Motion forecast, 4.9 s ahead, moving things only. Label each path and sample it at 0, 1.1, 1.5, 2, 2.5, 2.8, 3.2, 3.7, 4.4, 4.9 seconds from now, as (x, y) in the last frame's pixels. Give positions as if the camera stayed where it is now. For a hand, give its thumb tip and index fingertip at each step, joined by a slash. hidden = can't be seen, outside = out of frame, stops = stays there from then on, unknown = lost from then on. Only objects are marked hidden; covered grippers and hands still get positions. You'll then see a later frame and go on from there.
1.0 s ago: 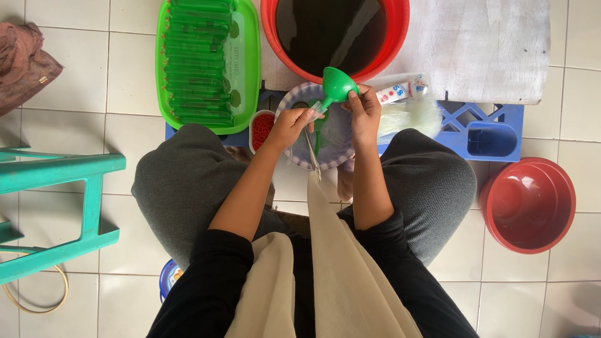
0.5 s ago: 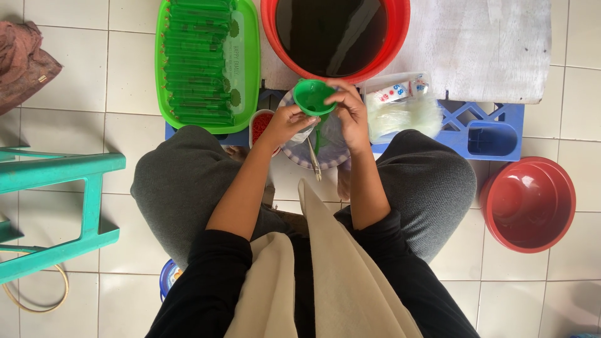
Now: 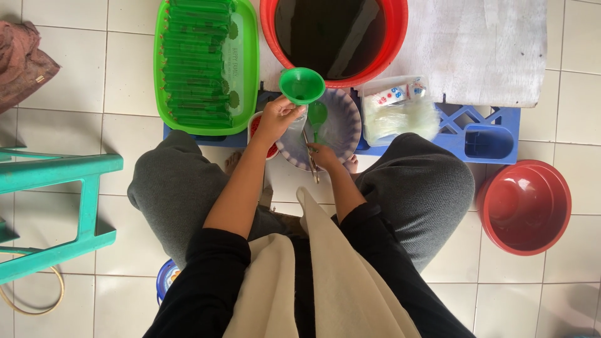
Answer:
green plastic funnel: (301, 86) (272, 64) (286, 48) (297, 40) (304, 51) (301, 54) stops
green plastic ladle: (316, 124) (361, 113) (361, 80) (356, 64) (351, 72) (347, 53) (335, 28) (326, 27) (342, 73) (342, 36)
clear plastic sleeve bag: (297, 123) (273, 106) (276, 101) (288, 80) hidden hidden hidden hidden hidden hidden
left hand: (305, 108)/(305, 95) (278, 92)/(277, 79) (287, 80)/(285, 69) (300, 61)/(297, 60) (303, 67)/(298, 62) (300, 69)/(295, 63) (299, 75)/(293, 70) (302, 76)/(298, 70) stops
right hand: (310, 151)/(305, 144) (390, 127)/(383, 116) (390, 92)/(380, 82) (390, 71)/(383, 66) (380, 77)/(376, 75) (378, 70)/(375, 66) (374, 50)/(371, 45) (372, 39)/(366, 41) (371, 77)/(368, 76) (371, 56)/(371, 50)

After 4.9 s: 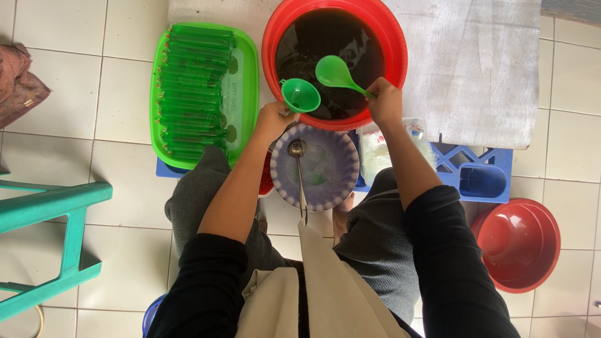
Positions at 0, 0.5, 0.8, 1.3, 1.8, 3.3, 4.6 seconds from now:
green plastic ladle: (340, 77) (314, 90) (324, 74) (346, 103) (331, 79) (337, 108) (346, 90)
left hand: (299, 114)/(295, 109) (294, 115)/(292, 109) (292, 115)/(290, 110) (294, 113)/(291, 110) (293, 114)/(290, 113) (293, 113)/(291, 113) (293, 120)/(287, 125)
right hand: (368, 97)/(369, 92) (357, 97)/(351, 93) (366, 89)/(361, 84) (375, 115)/(372, 106) (359, 100)/(360, 93) (364, 114)/(361, 108) (384, 104)/(370, 93)

